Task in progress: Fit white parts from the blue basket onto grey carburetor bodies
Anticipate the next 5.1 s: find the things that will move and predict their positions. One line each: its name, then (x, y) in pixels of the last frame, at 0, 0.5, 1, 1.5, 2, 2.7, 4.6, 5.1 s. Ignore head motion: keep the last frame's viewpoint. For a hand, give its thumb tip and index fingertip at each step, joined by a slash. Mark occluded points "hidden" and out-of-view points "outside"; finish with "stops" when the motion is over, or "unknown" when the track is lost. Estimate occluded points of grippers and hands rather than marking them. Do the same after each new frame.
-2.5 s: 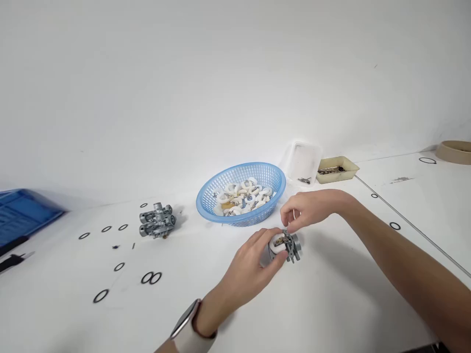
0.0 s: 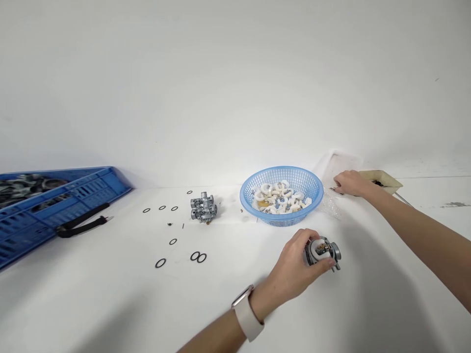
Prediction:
grey carburetor body: (204, 212) (204, 212) (204, 212) (204, 212) (204, 212) (204, 212) (206, 208) (245, 248)
left hand: (333, 260)/(323, 246) (332, 257)/(322, 246) (334, 256)/(325, 245) (332, 254)/(324, 244) (334, 256)/(325, 244) (333, 254)/(323, 243) (213, 215)/(211, 200) (250, 236)/(253, 236)
right hand: (340, 188)/(343, 190) (331, 234)/(329, 231) (327, 231)/(328, 234) (326, 235)/(325, 235) (326, 236)/(322, 238) (333, 248)/(323, 240) unknown

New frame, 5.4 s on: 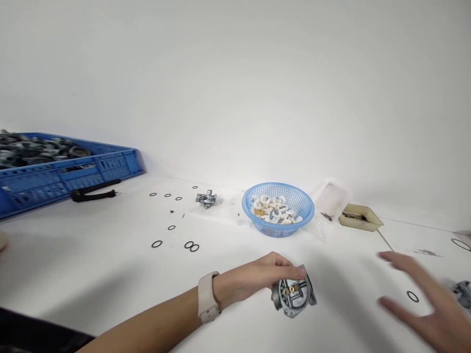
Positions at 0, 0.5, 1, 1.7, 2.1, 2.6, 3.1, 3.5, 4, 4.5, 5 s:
grey carburetor body: (294, 293) (300, 280) (298, 273) (298, 279) (299, 280) (300, 280) (299, 280) (298, 280) (302, 279) stops
white plastic float: hidden hidden hidden hidden hidden hidden (287, 208) (299, 250) (296, 261) (293, 251) (295, 259)
left hand: (309, 274)/(300, 291) (309, 274)/(311, 267) (297, 296)/(304, 265) (307, 303)/(297, 266) (303, 309)/(293, 273) (304, 309)/(293, 272) (304, 312)/(293, 272) (298, 271)/(294, 251) (299, 270)/(299, 262) (299, 253)/(299, 258) (298, 267)/(302, 262)
right hand: (384, 292)/(385, 254) (305, 299)/(299, 274) (308, 292)/(298, 258) (277, 213)/(277, 211) (275, 220)/(277, 215) (282, 218)/(283, 213) (288, 205)/(289, 207) (302, 246)/(303, 249) (310, 247)/(308, 248) (305, 257)/(302, 256) (309, 263)/(304, 262)

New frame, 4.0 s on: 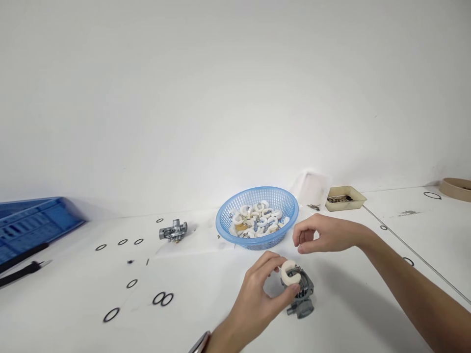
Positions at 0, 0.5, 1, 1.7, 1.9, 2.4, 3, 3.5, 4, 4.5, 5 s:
white plastic float: (290, 273) (284, 264) (287, 272) (292, 282) (294, 284) stops
left hand: (295, 283)/(293, 273) (290, 265)/(293, 267) (293, 280)/(297, 272) (297, 292)/(297, 278) (294, 295)/(302, 280) (295, 300)/(306, 284) (298, 300)/(302, 282) (296, 299)/(301, 278) (296, 295)/(301, 278) stops
right hand: (301, 253)/(300, 254) (298, 267)/(294, 265) (303, 273)/(298, 272) (303, 257)/(300, 254) (304, 259)/(300, 255) (306, 241)/(305, 241) (312, 209)/(309, 210) (306, 216)/(307, 211) (310, 211)/(313, 207) (310, 210)/(314, 207) (316, 204)/(315, 211)

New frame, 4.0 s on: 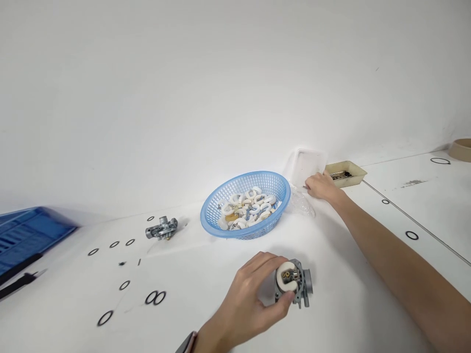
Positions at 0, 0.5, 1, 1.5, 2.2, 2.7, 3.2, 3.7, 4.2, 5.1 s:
white plastic float: (286, 277) (287, 277) (287, 277) (287, 279) (287, 278) (286, 279) (287, 278) (288, 277) (288, 276) (267, 251)
left hand: (289, 287)/(293, 268) (288, 287)/(293, 269) (289, 286)/(294, 269) (289, 290)/(294, 272) (290, 287)/(294, 273) (290, 286)/(292, 267) (293, 286)/(290, 271) (293, 285)/(289, 274) (293, 286)/(290, 273) (270, 253)/(269, 250)
right hand: (307, 192)/(310, 187) (307, 191)/(311, 188) (313, 185)/(313, 192) (303, 188)/(300, 191) (295, 260)/(298, 260) (291, 265)/(296, 266) (293, 261)/(298, 262) (293, 261)/(298, 264) (302, 244)/(302, 250) (307, 304)/(287, 272)

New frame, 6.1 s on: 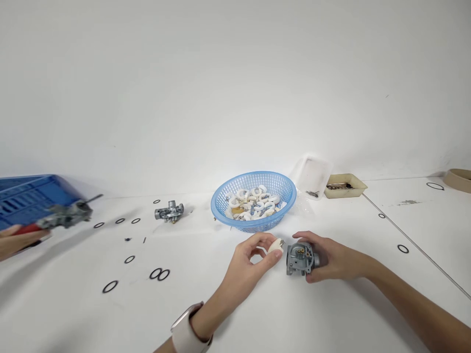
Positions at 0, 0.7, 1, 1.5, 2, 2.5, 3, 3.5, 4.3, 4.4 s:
white plastic float: (276, 247) (280, 254) (282, 257) (285, 263) (294, 258) stops
left hand: (281, 248)/(279, 246) (286, 255)/(284, 253) (290, 258)/(287, 252) (292, 268)/(286, 260) (299, 263)/(298, 246) (294, 260)/(297, 247) (296, 261)/(298, 248) (299, 260)/(298, 248) (302, 261)/(298, 249) (302, 261)/(299, 250)
right hand: (308, 279)/(294, 239) (308, 254)/(305, 258) (306, 253)/(305, 259) (304, 241)/(301, 247) (306, 239)/(307, 241) (303, 242)/(303, 245) (298, 242)/(299, 243) (304, 257)/(298, 249) (304, 260)/(299, 252) (305, 260)/(300, 253)

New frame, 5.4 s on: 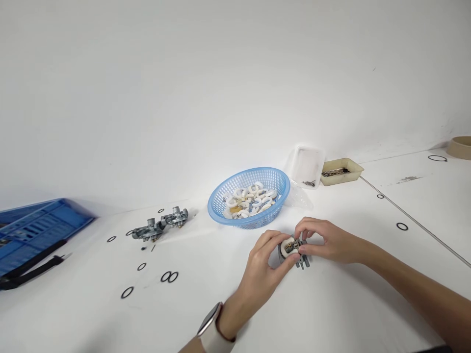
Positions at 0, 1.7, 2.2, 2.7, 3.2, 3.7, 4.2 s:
grey carburetor body: (296, 251) hidden (450, 210) hidden hidden hidden hidden
grey carburetor body: (148, 231) (178, 251) (296, 263) (298, 262) (297, 265) stops
left hand: (296, 249)/(293, 239) (183, 237)/(195, 227) (292, 250)/(296, 257) (293, 285)/(287, 257) (297, 300)/(295, 250) (302, 300)/(296, 244) (301, 305)/(299, 246)

